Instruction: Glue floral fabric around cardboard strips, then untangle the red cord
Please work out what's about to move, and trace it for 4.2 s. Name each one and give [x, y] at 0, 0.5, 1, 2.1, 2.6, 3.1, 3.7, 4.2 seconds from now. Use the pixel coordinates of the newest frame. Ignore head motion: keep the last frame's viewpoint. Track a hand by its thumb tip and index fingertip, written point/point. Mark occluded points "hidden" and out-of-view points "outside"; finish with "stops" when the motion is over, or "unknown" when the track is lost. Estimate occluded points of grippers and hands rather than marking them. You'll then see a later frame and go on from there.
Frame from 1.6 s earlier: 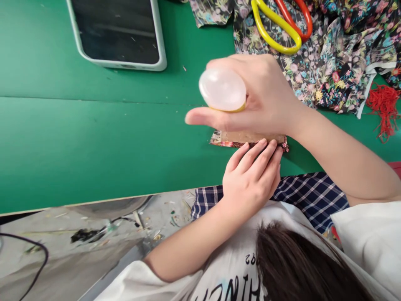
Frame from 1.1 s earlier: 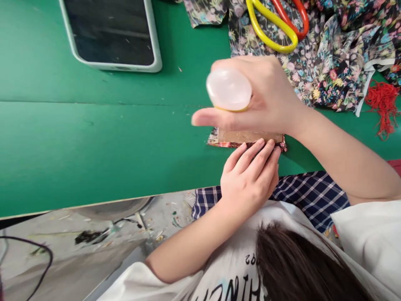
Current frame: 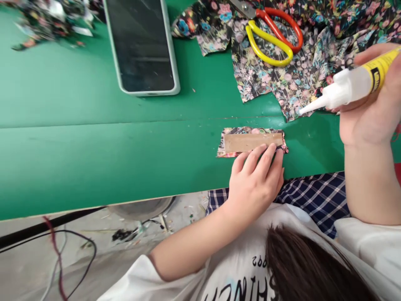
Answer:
small glue bottle with yellow label: [357, 84] [317, 56] [267, 92] hidden [187, 132] [169, 135] [254, 90] [278, 103]
left hand: [279, 167]/[284, 153] [238, 161]/[249, 155] [215, 92]/[205, 114] [236, 171]/[235, 154] [235, 170]/[232, 157] [234, 168]/[232, 160] [226, 167]/[228, 156] [211, 93]/[213, 102]
right hand: outside/[361, 61] [311, 75]/[295, 72] [257, 112]/[263, 90] unknown

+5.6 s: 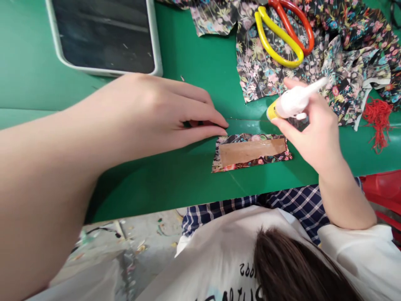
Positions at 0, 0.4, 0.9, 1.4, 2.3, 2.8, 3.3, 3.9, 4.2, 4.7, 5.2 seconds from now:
cardboard strip with floral fabric: [252, 152] [252, 152] [252, 152] [246, 152] [243, 153] [243, 153] [243, 154] stops
left hand: [222, 128]/[220, 127] [221, 132]/[226, 128] [218, 132]/[227, 126] [224, 136]/[215, 139] [227, 142]/[234, 135] [229, 137]/[227, 143] [232, 140]/[227, 149] [230, 143]/[224, 150] [230, 142]/[225, 149] [227, 143]/[225, 140] [218, 149]/[229, 132]
right hand: [276, 119]/[280, 91] [284, 127]/[297, 96] [328, 150]/[313, 164] [260, 162]/[254, 158] [248, 153]/[245, 130] [247, 154]/[248, 134] [247, 152]/[245, 128] [247, 152]/[248, 144] [248, 152]/[249, 146] [251, 146]/[251, 148] [250, 147]/[252, 147]

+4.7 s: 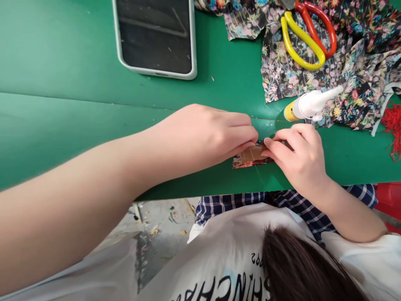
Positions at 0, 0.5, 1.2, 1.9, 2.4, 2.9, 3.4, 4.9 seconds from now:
cardboard strip with floral fabric: [258, 154] [258, 153] [256, 153] [265, 151] [284, 147] stops
left hand: [249, 139]/[244, 137] [241, 145]/[250, 129] [236, 149]/[242, 148] [252, 169]/[270, 158] [274, 164]/[281, 153] [272, 162]/[282, 155] [273, 161]/[281, 155] [275, 160]/[276, 154]
right hand: [268, 144]/[268, 146] [267, 145]/[268, 145] [268, 146]/[261, 141] [275, 151]/[273, 145] [299, 137]/[286, 131] [297, 137]/[286, 135] [297, 136]/[289, 137] [294, 150]/[291, 140]

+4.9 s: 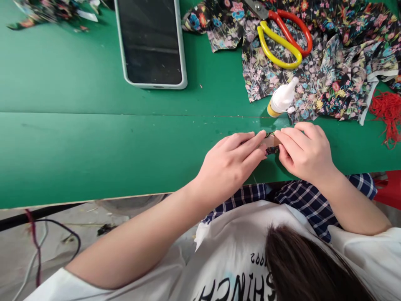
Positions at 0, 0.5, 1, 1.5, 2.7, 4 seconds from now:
cardboard strip with floral fabric: [270, 143] [271, 142] [270, 144] [270, 144] [245, 150] [246, 150]
left hand: [262, 155]/[263, 149] [261, 156]/[264, 150] [260, 155]/[265, 151] [259, 154]/[265, 151] [244, 165]/[241, 136] [247, 158]/[245, 146]
right hand: [280, 144]/[276, 134] [297, 140]/[280, 137] [288, 143]/[273, 150] [285, 144]/[271, 151] [252, 162]/[249, 138] [249, 152]/[245, 138]

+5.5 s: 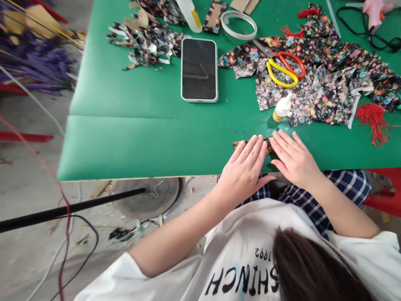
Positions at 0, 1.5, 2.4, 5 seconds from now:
left hand: [275, 178]/[270, 146] [287, 174]/[280, 139] [274, 173]/[264, 140] [270, 152]/[270, 133]
right hand: [273, 162]/[268, 141] [296, 151]/[291, 127] [270, 165]/[269, 139] [263, 204]/[261, 197]

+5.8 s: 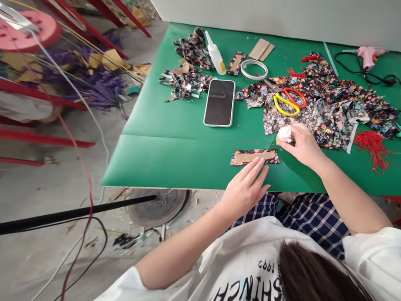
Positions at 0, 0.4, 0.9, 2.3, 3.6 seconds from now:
small glue bottle with yellow label: [284, 135] [302, 111] hidden [280, 142] [282, 142]
cardboard strip with floral fabric: [255, 157] [254, 154] [254, 152] [251, 150] [252, 149]
left hand: [268, 187]/[270, 169] [245, 170]/[249, 159] [261, 175]/[266, 170] [261, 179]/[265, 176] [270, 179]/[267, 168]
right hand: [278, 142]/[279, 134] [297, 125]/[300, 103] unknown

